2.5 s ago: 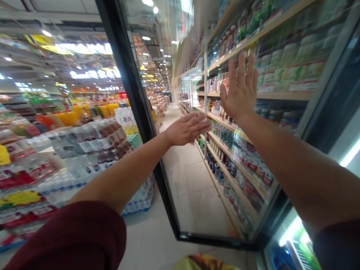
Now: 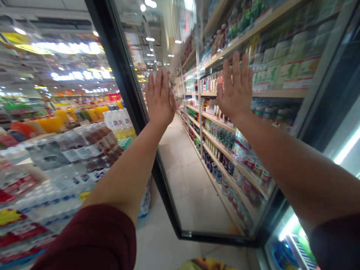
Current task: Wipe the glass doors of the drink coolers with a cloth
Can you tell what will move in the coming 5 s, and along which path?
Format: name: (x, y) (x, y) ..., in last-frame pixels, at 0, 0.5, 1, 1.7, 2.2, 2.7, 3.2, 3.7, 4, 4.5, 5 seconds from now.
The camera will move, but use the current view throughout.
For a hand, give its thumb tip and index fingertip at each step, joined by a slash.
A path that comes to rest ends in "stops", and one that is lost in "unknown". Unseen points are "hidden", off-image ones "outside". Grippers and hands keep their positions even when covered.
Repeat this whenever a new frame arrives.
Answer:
light patterned cloth: (168, 92) (176, 114) (187, 137) (170, 116) (185, 92) (188, 110) (193, 109) (211, 86) (211, 89) (236, 52) (237, 59)
left hand: (175, 96)/(169, 77) (179, 121)/(187, 107) (185, 138)/(199, 131) (177, 122)/(178, 106) (191, 101)/(196, 76) (188, 117)/(197, 101) (196, 115)/(208, 102) (210, 85)/(202, 55) (184, 92)/(178, 65) (184, 98)/(174, 72) (182, 96)/(173, 72)
right hand: (219, 85)/(221, 60) (219, 85)/(223, 60) (219, 84)/(221, 60) (220, 85)/(223, 61) (219, 84)/(226, 61) (220, 84)/(225, 61) (220, 84)/(224, 62) (210, 98)/(207, 74) (214, 101)/(200, 87) (219, 71)/(226, 43) (225, 73)/(230, 46)

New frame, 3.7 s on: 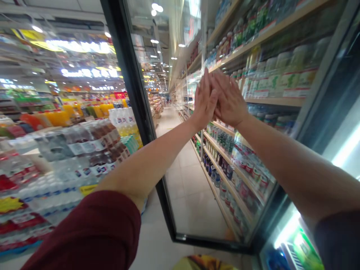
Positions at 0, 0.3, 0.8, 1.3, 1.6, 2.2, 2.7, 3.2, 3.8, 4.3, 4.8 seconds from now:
light patterned cloth: (211, 92) (212, 93) (237, 61) (237, 68) (270, 55) (229, 49) (262, 49) (206, 71) (187, 64) (213, 77) (235, 82)
left hand: (211, 90)/(205, 64) (187, 95)/(182, 70) (187, 101)/(178, 77) (185, 99)/(178, 77) (185, 100)/(178, 76) (185, 99)/(179, 76) (182, 105)/(173, 89) (183, 116)/(174, 99) stops
right hand: (211, 103)/(209, 80) (214, 105)/(202, 92) (220, 78)/(228, 53) (226, 80)/(232, 56) (254, 63)/(272, 41) (215, 69)/(218, 43) (242, 72)/(251, 43) (204, 86)/(198, 62) (181, 82)/(173, 64) (206, 92)/(201, 74) (230, 98)/(224, 82)

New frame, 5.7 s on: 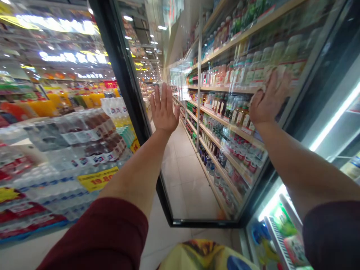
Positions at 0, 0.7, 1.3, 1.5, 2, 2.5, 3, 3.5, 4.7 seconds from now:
light patterned cloth: (274, 83) (255, 107) (200, 117) (218, 90) (189, 105) (199, 77) (221, 62) (223, 80) (235, 45)
black-framed glass cooler door: (211, 103) (208, 102) (207, 101) (208, 100) (208, 101) (208, 102) (208, 102) (209, 102) (196, 96)
right hand: (260, 93)/(272, 70) (240, 118)/(246, 102) (202, 124)/(191, 113) (207, 106)/(206, 87) (191, 114)/(180, 101) (195, 95)/(186, 76) (208, 80)/(211, 56) (215, 92)/(214, 73) (228, 69)/(223, 46)

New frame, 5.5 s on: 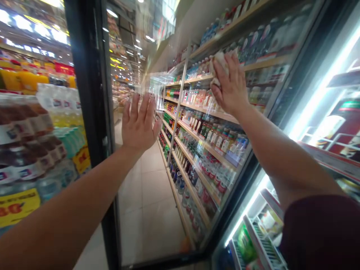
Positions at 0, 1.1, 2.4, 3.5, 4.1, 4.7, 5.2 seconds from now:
light patterned cloth: (222, 69) (174, 134) (165, 124) (179, 76) (208, 104) (157, 91) (146, 113)
black-framed glass cooler door: (177, 116) (180, 114) (174, 111) hidden (193, 129) (198, 129) (201, 125)
left hand: (160, 122)/(155, 98) (163, 122)/(155, 97) (165, 136)/(173, 115) (184, 98)/(178, 91) (205, 121)/(198, 117) (170, 109)/(177, 87) (159, 122)/(154, 100)
right hand: (210, 88)/(213, 66) (170, 144)/(164, 129) (222, 130)/(237, 115) unknown

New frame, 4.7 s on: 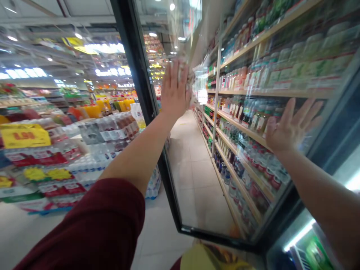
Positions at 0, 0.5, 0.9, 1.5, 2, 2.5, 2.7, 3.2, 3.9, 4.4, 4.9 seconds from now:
light patterned cloth: (182, 83) (178, 104) (182, 105) (201, 141) (183, 128) (180, 131) (185, 132) (191, 114) (211, 105) (193, 98) (213, 119)
black-framed glass cooler door: (231, 111) (229, 105) (227, 105) (223, 107) (224, 107) (226, 105) (227, 105) (234, 104) (232, 105) (232, 103) (234, 101)
left hand: (196, 96)/(198, 73) (188, 109)/(183, 92) (192, 114)/(190, 96) (200, 145)/(209, 134) (189, 137)/(192, 123) (186, 137)/(183, 121) (190, 138)/(194, 126) (198, 124)/(197, 108) (217, 117)/(222, 103) (203, 104)/(199, 85) (212, 127)/(221, 114)
right hand: (268, 122)/(290, 100) (247, 98)/(263, 71) (244, 95)/(264, 72) (245, 94)/(266, 72) (243, 94)/(264, 73) (244, 94)/(263, 72) (244, 95)/(263, 72) (245, 93)/(260, 74) stops

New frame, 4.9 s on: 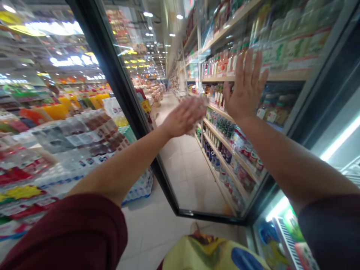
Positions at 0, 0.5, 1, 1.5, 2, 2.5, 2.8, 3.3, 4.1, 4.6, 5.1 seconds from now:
light patterned cloth: (194, 113) (197, 114) (189, 63) (165, 93) (189, 123) (192, 130) (182, 116) (196, 114) (202, 123) (196, 107) (191, 98)
black-framed glass cooler door: (214, 90) (213, 91) (212, 91) (214, 91) (215, 92) (213, 93) (215, 91) (214, 90) (211, 93) (208, 94) (205, 93)
left hand: (194, 121)/(202, 106) (196, 121)/(208, 112) (199, 81)/(203, 53) (177, 105)/(170, 82) (188, 129)/(199, 117) (190, 134)/(202, 128) (186, 122)/(191, 108) (196, 116)/(208, 101) (202, 125)/(216, 113) (200, 117)/(211, 101) (195, 109)/(199, 85)

